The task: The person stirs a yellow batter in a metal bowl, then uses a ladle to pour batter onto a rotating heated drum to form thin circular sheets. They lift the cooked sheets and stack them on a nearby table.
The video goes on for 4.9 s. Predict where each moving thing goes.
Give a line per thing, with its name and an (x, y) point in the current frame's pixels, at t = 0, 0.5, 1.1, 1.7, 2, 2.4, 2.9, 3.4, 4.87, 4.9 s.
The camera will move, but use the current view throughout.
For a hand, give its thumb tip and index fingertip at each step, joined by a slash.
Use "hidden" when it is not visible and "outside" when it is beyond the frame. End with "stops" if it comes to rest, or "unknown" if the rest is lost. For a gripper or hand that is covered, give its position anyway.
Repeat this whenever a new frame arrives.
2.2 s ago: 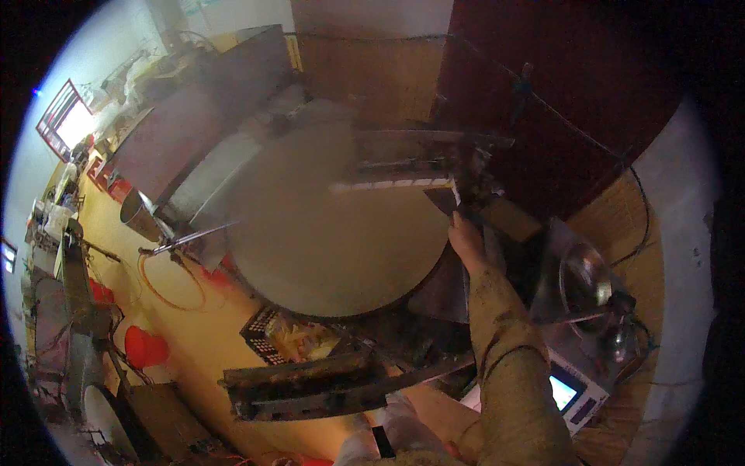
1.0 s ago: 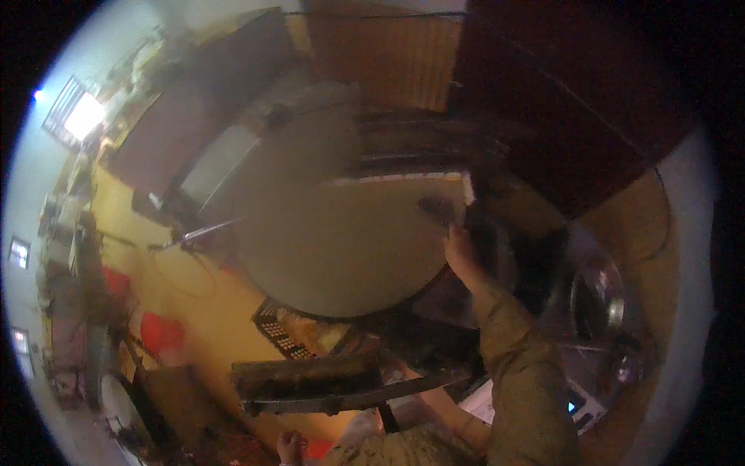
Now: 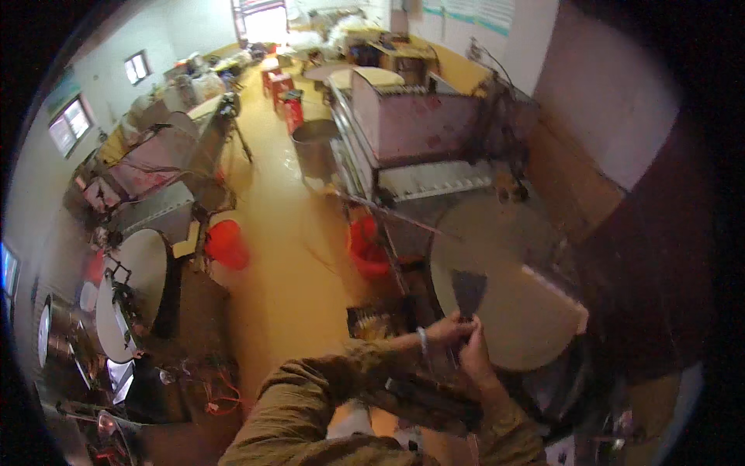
metal scraper: (468, 297) (441, 310) (351, 282) (443, 464) outside outside outside outside hidden hidden
left hand: (476, 322)/(475, 321) (429, 324)/(424, 329) (331, 297)/(321, 301) outside outside outside outside outside outside outside
right hand: (457, 332)/(471, 311) (500, 455)/(496, 448) outside outside outside outside outside outside outside outside

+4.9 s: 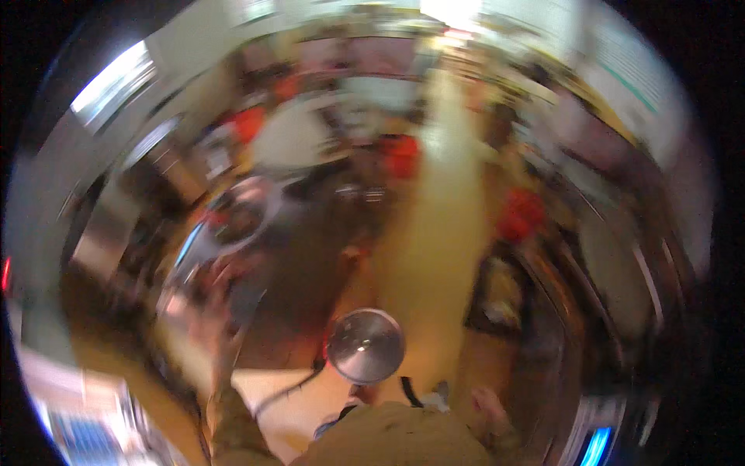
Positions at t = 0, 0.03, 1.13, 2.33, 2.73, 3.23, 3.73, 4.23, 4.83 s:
left hand: (241, 332)/(231, 316) (242, 329)/(235, 310) (254, 422)/(244, 415) (293, 380)/(292, 376) (288, 383)/(287, 381) (251, 392)/(250, 391) (227, 428)/(227, 429) (224, 445)/(223, 445) (172, 390)/(174, 393)
right hand: (475, 389)/(473, 395) (471, 392)/(468, 398) (423, 377)/(421, 378) (346, 386)/(348, 382) (352, 389)/(353, 386) (301, 389)/(305, 385) (270, 370)/(278, 363) (179, 364)/(183, 362) (135, 315)/(139, 308)

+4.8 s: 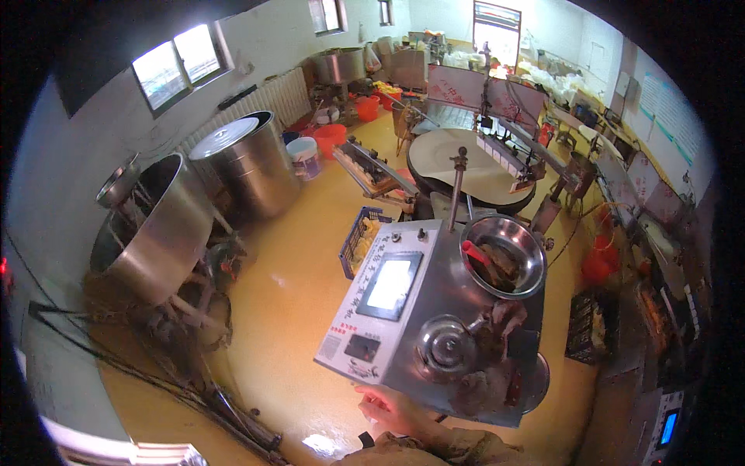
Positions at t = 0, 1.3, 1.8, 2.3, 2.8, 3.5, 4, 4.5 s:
left hand: (298, 463)/(298, 465) (237, 299)/(240, 300) (233, 248)/(235, 250) (251, 209)/(252, 210) (285, 159)/(285, 160) (295, 146)/(294, 147) (328, 117)/(328, 119) (335, 103)/(335, 104)
right hand: (362, 408)/(359, 393) (272, 264)/(281, 262) (285, 182)/(290, 183) (302, 148)/(306, 151) (321, 119)/(321, 122) (356, 102)/(355, 103) (372, 95)/(368, 99) (387, 99)/(385, 105)

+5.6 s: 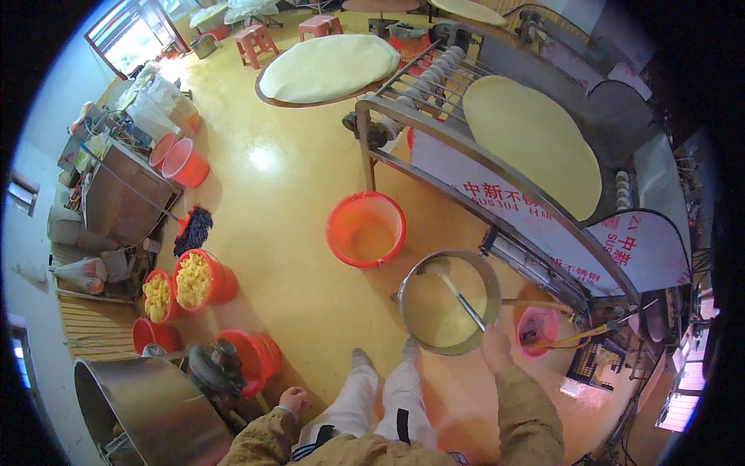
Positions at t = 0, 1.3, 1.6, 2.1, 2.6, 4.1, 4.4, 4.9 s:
long-handled metal ladle: (460, 298) (466, 302) (472, 327) (448, 323) (471, 327) (448, 322) (476, 302) (435, 339)
left hand: (304, 392)/(305, 391) (298, 406)/(299, 403) (297, 418)/(297, 417) (289, 408)/(288, 406) (296, 421)/(296, 419) (288, 398)/(289, 396) (292, 407)/(292, 405) (287, 407)/(290, 405)
right hand: (490, 330)/(490, 336) (486, 319)/(489, 318) (473, 346)/(475, 349) (452, 338)/(457, 341) (471, 349)/(472, 350) (453, 340)/(457, 345) (489, 326)/(490, 327) (438, 353)/(444, 356)

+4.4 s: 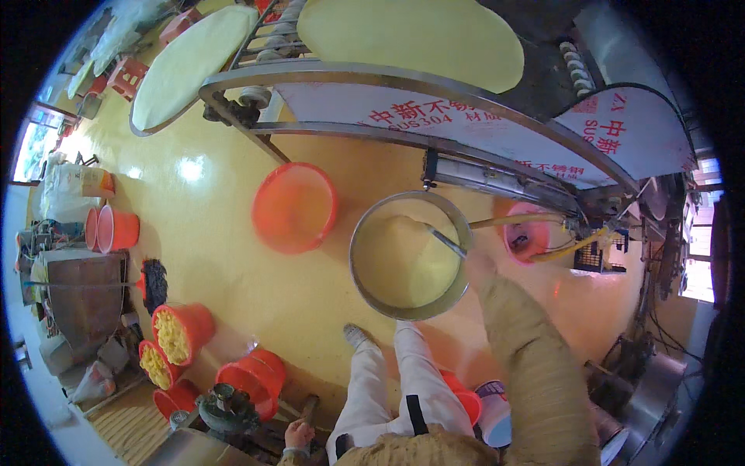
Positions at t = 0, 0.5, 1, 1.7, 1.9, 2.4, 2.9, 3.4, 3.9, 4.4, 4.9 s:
long-handled metal ladle: (445, 240) (410, 306) (447, 244) (426, 258) (443, 242) (417, 312) (452, 239) (415, 309) (449, 250) (417, 299) (445, 263)
left hand: (304, 424)/(303, 421) (300, 424)/(303, 420) (313, 430)/(313, 429) (308, 424)/(307, 422) (313, 431)/(313, 428) (313, 434)/(312, 430) (313, 433)/(313, 431) (311, 432)/(311, 429) (315, 438)/(316, 435) (310, 431)/(309, 428) (314, 436)/(313, 433)
right hand: (469, 266)/(471, 264) (420, 322)/(427, 324) (473, 268)/(477, 268) (458, 283)/(462, 282) (467, 259)/(471, 258) (426, 328)/(433, 331) (479, 267)/(483, 264) (422, 322)/(428, 324) (470, 276)/(472, 270) (425, 313)/(434, 315) (455, 287)/(457, 288)

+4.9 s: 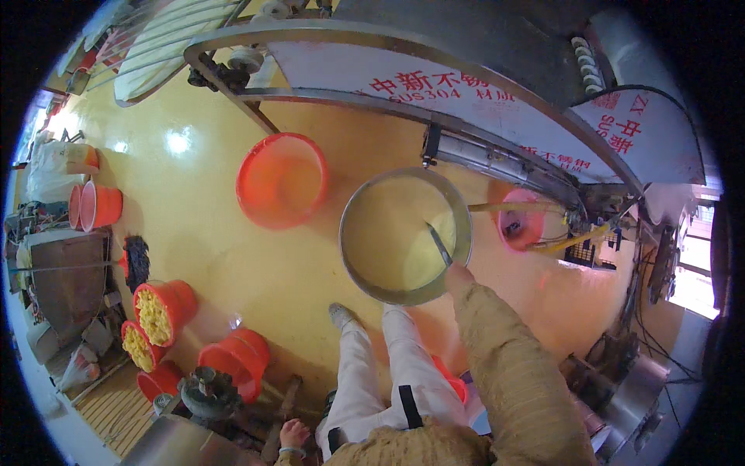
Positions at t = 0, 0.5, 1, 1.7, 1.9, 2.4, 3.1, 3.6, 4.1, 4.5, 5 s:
long-handled metal ladle: (440, 246) (419, 279) (441, 250) (438, 216) (448, 235) (402, 289) (428, 282) (433, 228) (435, 285) (416, 298) (456, 294)
left hand: (298, 423)/(297, 420) (292, 413)/(291, 408) (301, 423)/(301, 420) (292, 416)/(292, 412) (298, 421)/(298, 418) (291, 413)/(291, 410) (301, 421)/(301, 418) (282, 410)/(281, 406) (298, 426)/(298, 423) (275, 410)/(275, 406) (277, 393)/(277, 389)
right hand: (449, 272)/(451, 273) (427, 297)/(435, 301) (450, 279)/(452, 280) (470, 244)/(474, 241) (463, 265)/(467, 262) (411, 306)/(420, 304) (426, 308)/(427, 311) (464, 253)/(468, 256) (433, 307)/(435, 310) (433, 342)/(442, 345) (471, 391)/(478, 383)

